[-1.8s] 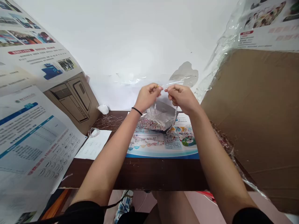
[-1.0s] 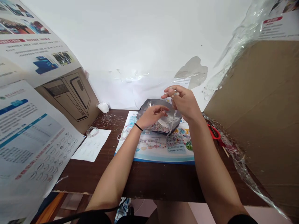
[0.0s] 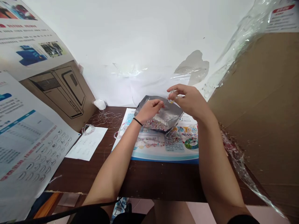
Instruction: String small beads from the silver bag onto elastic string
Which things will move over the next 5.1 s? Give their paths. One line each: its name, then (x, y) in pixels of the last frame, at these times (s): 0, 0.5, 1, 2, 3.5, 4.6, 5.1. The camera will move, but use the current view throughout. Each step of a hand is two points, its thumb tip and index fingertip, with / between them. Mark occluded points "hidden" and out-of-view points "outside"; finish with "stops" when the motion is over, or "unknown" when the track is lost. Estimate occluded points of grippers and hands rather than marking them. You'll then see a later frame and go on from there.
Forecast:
beaded elastic string: (172, 100) (170, 103) (186, 113) (179, 114) (188, 106) (188, 106) (186, 115)
left hand: (163, 103)/(164, 109) (168, 108)/(172, 107) (154, 106)/(156, 109) (162, 93)/(165, 101) (162, 105)/(164, 110) (164, 108)/(164, 113) (161, 93)/(163, 99)
right hand: (170, 97)/(168, 94) (167, 105)/(160, 93) (179, 94)/(178, 98) (166, 97)/(166, 98) (193, 71)/(187, 75) (220, 60)/(205, 72) (184, 78)/(182, 89)

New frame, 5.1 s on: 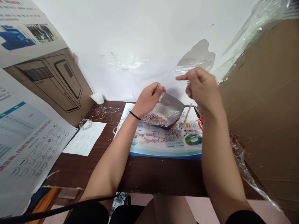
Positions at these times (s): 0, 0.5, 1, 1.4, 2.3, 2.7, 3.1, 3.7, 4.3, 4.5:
beaded elastic string: (189, 110) (183, 107) (186, 102) (181, 110) (178, 106) hidden hidden hidden hidden hidden
left hand: (163, 86)/(165, 93) (160, 87)/(159, 95) (168, 101)/(171, 106) (163, 88)/(168, 89) (166, 88)/(171, 85) (169, 93)/(165, 109) (162, 95)/(162, 108) (169, 93)/(172, 96) (166, 93)/(169, 97) (170, 93)/(176, 96)
right hand: (190, 70)/(186, 81) (183, 73)/(187, 82) (199, 62)/(195, 72) (170, 83)/(174, 85) (167, 84)/(165, 89) (174, 90)/(166, 86) (178, 86)/(172, 82) (179, 85)/(172, 83) (187, 79)/(177, 73) (181, 79)/(171, 77)

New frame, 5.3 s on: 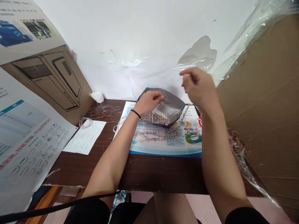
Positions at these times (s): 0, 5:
left hand: (163, 98)/(164, 102) (154, 100)/(154, 94)
right hand: (185, 76)/(180, 77) (173, 96)/(170, 101)

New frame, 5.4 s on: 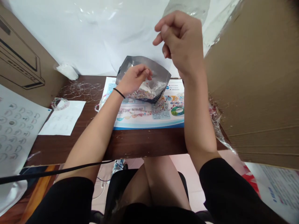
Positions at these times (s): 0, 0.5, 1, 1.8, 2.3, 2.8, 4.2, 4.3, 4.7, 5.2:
beaded elastic string: (155, 67) (156, 61) (139, 44) (154, 71) (157, 59) (154, 58) (155, 57) (157, 62) (168, 53) (155, 64)
left hand: (152, 70)/(152, 76) (151, 45)/(149, 60) (142, 45)/(145, 42) (140, 62)/(144, 64) (153, 73)/(156, 72) (148, 62)/(151, 64) (156, 67)/(157, 69) (155, 69)/(156, 73) (148, 79)/(148, 79) (154, 69)/(153, 73)
right hand: (163, 29)/(156, 36) (168, 30)/(158, 21) (148, 53)/(150, 62) (174, 12)/(164, 18) (157, 29)/(149, 34) (169, 6)/(157, 4) (157, 47)/(148, 35) (159, 38)/(150, 27) (177, 3)/(171, 11) (158, 50)/(146, 50)

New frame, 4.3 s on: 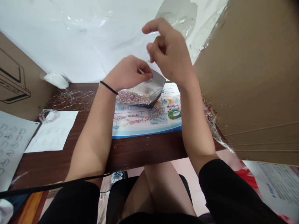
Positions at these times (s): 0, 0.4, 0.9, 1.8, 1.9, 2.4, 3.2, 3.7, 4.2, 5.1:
beaded elastic string: (152, 70) (164, 62) (151, 72) (150, 68) (149, 68) (150, 68) (153, 68) (162, 68) (173, 81) (160, 72)
left hand: (151, 76)/(152, 79) (143, 85)/(144, 85) (149, 76)/(148, 80) (145, 48)/(146, 54) (145, 41)/(147, 48) (135, 52)/(142, 54) (140, 67)/(142, 76) (102, 39)/(105, 36) (89, 36)/(88, 30) (142, 51)/(146, 62)
right hand: (153, 47)/(144, 37) (170, 15)/(164, 22) (153, 58)/(141, 58) (148, 57)/(143, 55) (146, 59)/(139, 52) (147, 55)/(140, 52) (155, 61)/(141, 58) (158, 63)/(150, 58) (168, 80)/(173, 82) (147, 60)/(147, 54)

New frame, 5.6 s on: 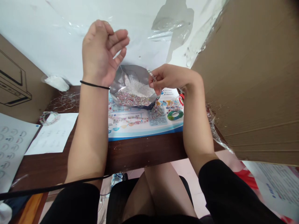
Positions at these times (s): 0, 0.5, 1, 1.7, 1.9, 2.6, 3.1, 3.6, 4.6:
beaded elastic string: (152, 76) (147, 70) (163, 86) (174, 76) (171, 76) (162, 81) (155, 86) (161, 80) (151, 92)
left hand: (102, 21)/(111, 33) (92, 35)/(100, 39) (146, 61)/(149, 55) (140, 87)/(140, 90) (141, 88)/(143, 90) (137, 71)/(138, 74) (131, 59)/(140, 44) (140, 78)/(141, 84) (142, 51)/(143, 55)
right hand: (154, 89)/(154, 90) (163, 89)/(170, 91) (143, 55)/(149, 69) (179, 13)/(173, 20) (172, 21)/(167, 29) (156, 38)/(157, 48) (135, 63)/(140, 72) (162, 22)/(158, 37) (130, 67)/(139, 73)

